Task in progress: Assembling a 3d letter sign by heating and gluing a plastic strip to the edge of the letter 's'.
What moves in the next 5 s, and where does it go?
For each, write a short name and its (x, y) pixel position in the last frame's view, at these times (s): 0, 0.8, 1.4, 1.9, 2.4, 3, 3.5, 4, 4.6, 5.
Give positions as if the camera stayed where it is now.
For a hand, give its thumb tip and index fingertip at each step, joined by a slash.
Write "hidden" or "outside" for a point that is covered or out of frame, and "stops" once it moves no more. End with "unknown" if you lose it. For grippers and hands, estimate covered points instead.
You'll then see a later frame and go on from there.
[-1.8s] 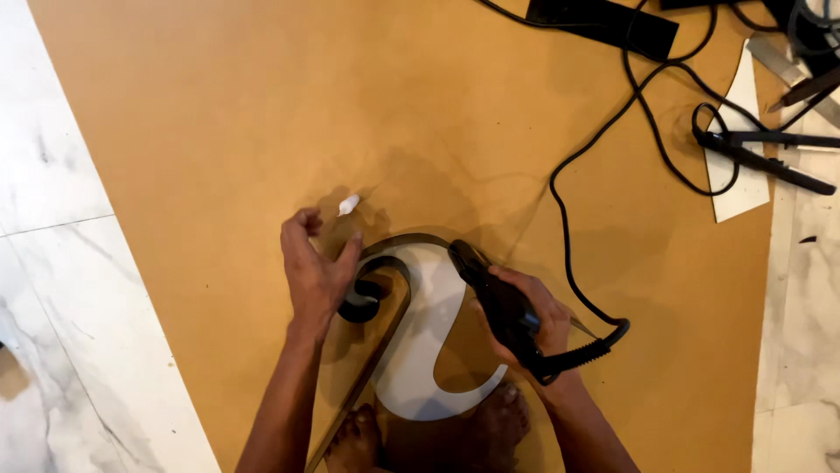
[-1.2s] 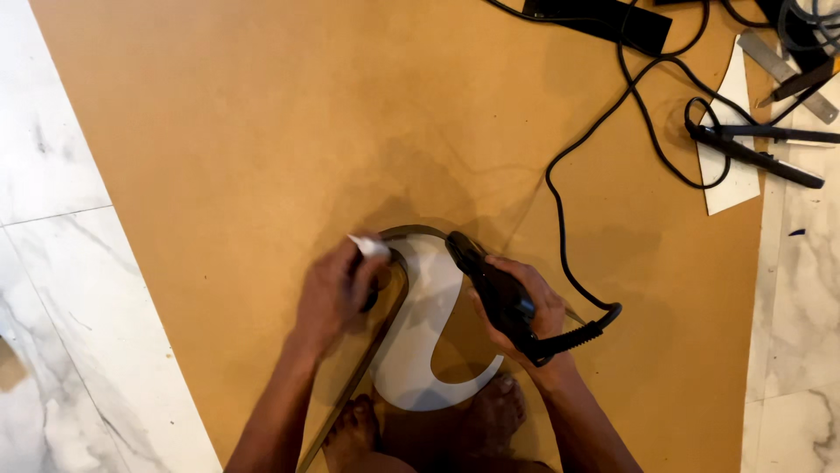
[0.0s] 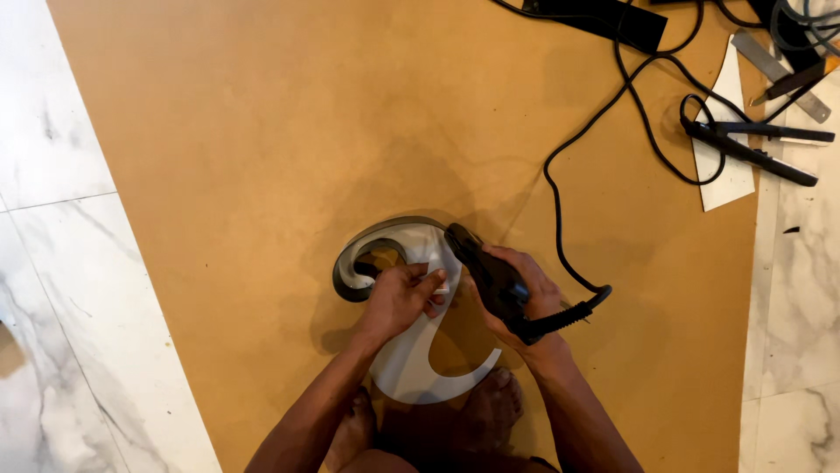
small white glue bottle: (437, 273) (436, 271) (404, 268) (405, 187) stops
white letter S with dark edge strip: (417, 326) (417, 326) (417, 326) (417, 326) (417, 326) (420, 303) (422, 299) stops
left hand: (444, 275)/(443, 277) (444, 272)/(446, 274) (412, 286)/(404, 263) (406, 197)/(410, 180) (405, 204)/(389, 151) (435, 225)/(373, 144) stops

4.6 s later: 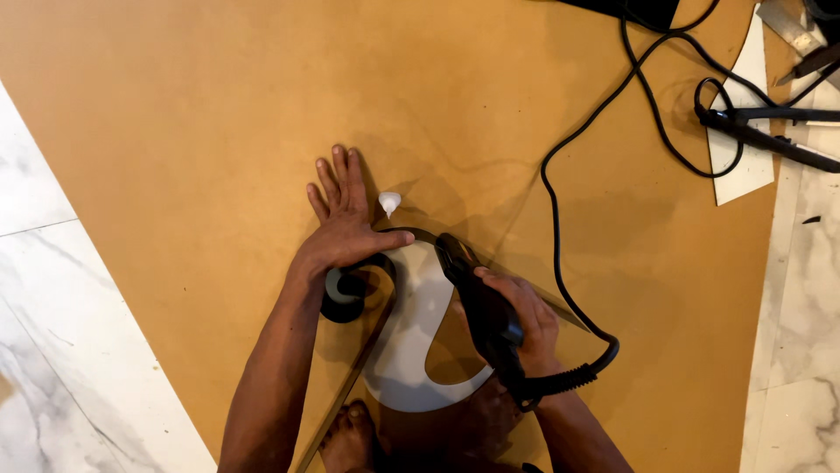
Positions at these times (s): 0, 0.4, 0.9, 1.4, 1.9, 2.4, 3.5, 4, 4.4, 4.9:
white letter S with dark edge strip: (412, 322) (412, 321) (411, 321) (412, 322) (411, 322) (412, 326) (413, 338) (413, 341) stops

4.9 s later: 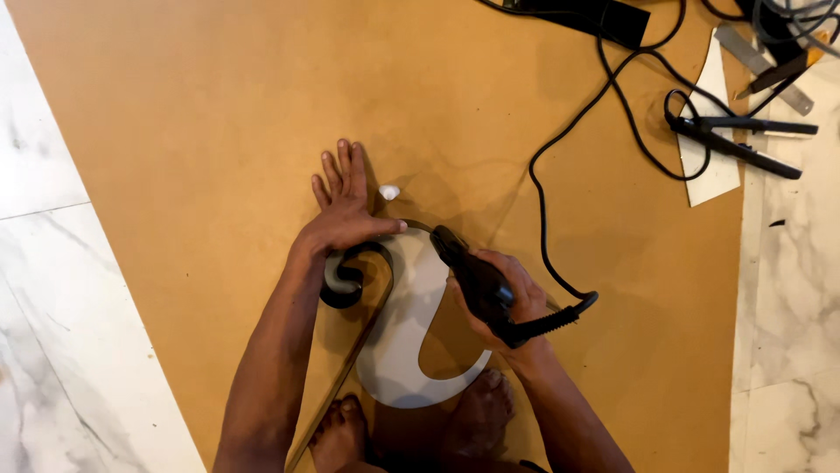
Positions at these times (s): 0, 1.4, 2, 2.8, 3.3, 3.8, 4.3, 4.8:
black hair straightener: (479, 282) (492, 297) (485, 301) stops
left hand: (412, 231)/(356, 145) (439, 280)/(419, 221) (438, 277)/(421, 222) (439, 276)/(438, 231) (430, 272)/(430, 240) (421, 267)/(432, 242) (424, 267)/(435, 239) (433, 224)/(439, 219)
right hand: (454, 282)/(480, 251) (461, 292)/(494, 266) (466, 289)/(486, 264) (460, 290)/(493, 274) (465, 293)/(489, 272) (475, 289)/(497, 264) (467, 293)/(490, 270) (461, 293)/(493, 272)

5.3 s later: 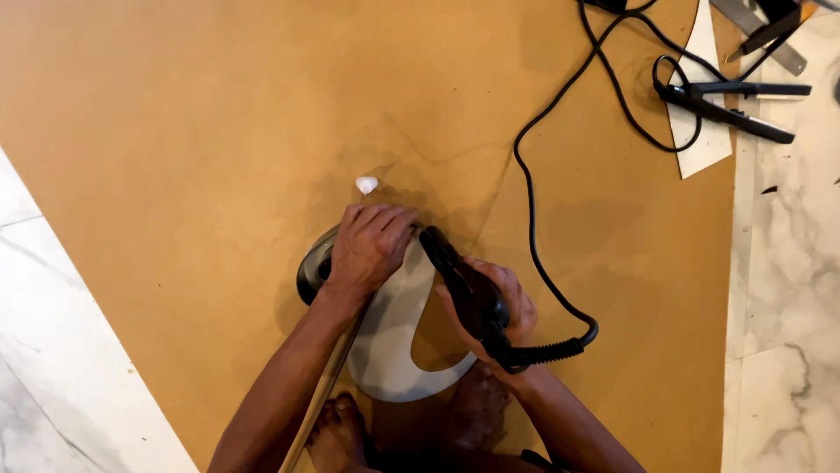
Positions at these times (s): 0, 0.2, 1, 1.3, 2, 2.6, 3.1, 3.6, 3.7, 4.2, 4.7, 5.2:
black hair straightener: (471, 293) (471, 294) (478, 290) (480, 278) (495, 281) (469, 165) (462, 175) stops
white letter S with dark edge strip: (399, 307) (397, 310) (392, 318) (394, 316) (393, 312) (392, 324) (400, 307) stops
left hand: (412, 221)/(416, 217) (410, 223)/(416, 215) (344, 297)/(284, 273) (329, 282)/(303, 256) (308, 272)/(304, 257) (320, 295)/(298, 260) (414, 280)/(418, 242) (411, 272)/(420, 229) (411, 278)/(418, 233) (411, 278)/(421, 235) stops
right hand: (446, 289)/(479, 262) (444, 289)/(474, 264) (444, 298)/(479, 273) (445, 288)/(481, 266) (451, 304)/(497, 274) (450, 191)/(462, 119) (442, 278)/(457, 237) (449, 264)/(452, 256) (442, 260)/(446, 250) (442, 263)/(446, 254) (445, 288)/(453, 272) (442, 299)/(450, 286)

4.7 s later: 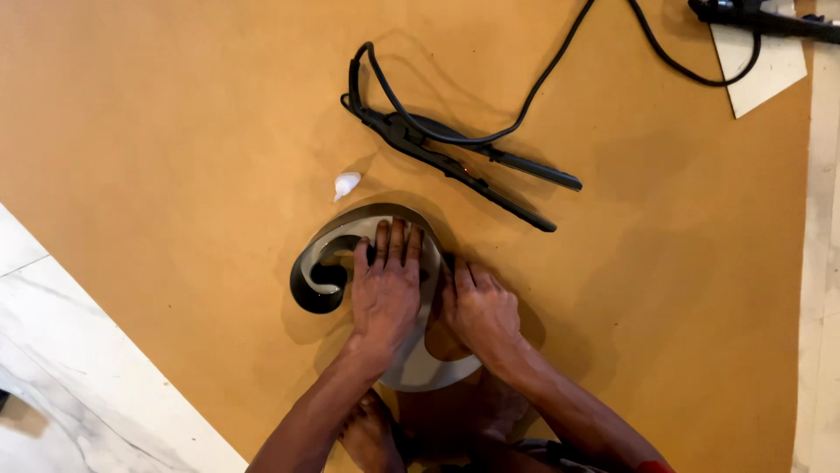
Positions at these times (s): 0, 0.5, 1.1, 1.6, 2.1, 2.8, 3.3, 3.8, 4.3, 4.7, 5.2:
left hand: (410, 272)/(419, 227) (410, 269)/(419, 226) (409, 269)/(414, 223) (407, 272)/(413, 220) (404, 271)/(411, 221) (408, 269)/(421, 231) (409, 270)/(424, 230) (409, 270)/(424, 230) (408, 267)/(425, 229) (413, 267)/(419, 245) (439, 262)/(413, 231)
right hand: (448, 282)/(455, 263) (448, 292)/(456, 276) (449, 293)/(453, 270) (456, 288)/(460, 271) (456, 291)/(460, 269) (459, 289)/(462, 261) (454, 290)/(459, 263) (450, 292)/(456, 266) (446, 295)/(455, 266) (447, 297)/(456, 264) (455, 305)/(457, 263)

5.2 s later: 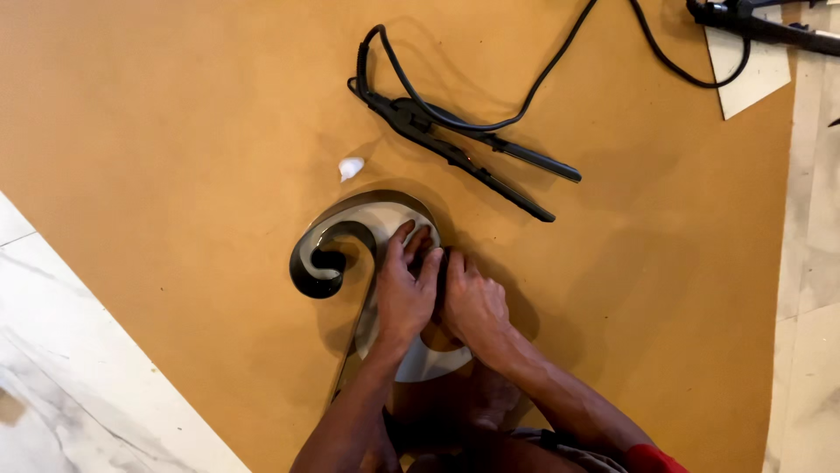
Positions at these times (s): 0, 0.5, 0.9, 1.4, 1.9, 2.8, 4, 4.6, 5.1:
left hand: (440, 250)/(414, 219) (441, 246)/(413, 219) (442, 246)/(416, 221) (442, 247)/(419, 223) (442, 247)/(420, 224) (446, 248)/(419, 230) (443, 254)/(420, 240) stops
right hand: (452, 296)/(455, 254) (449, 293)/(453, 265) (451, 295)/(453, 264) (450, 296)/(454, 261) (452, 296)/(453, 264) (454, 298)/(455, 262) (437, 248)/(448, 220) (416, 213)/(409, 205) (415, 212)/(404, 204)

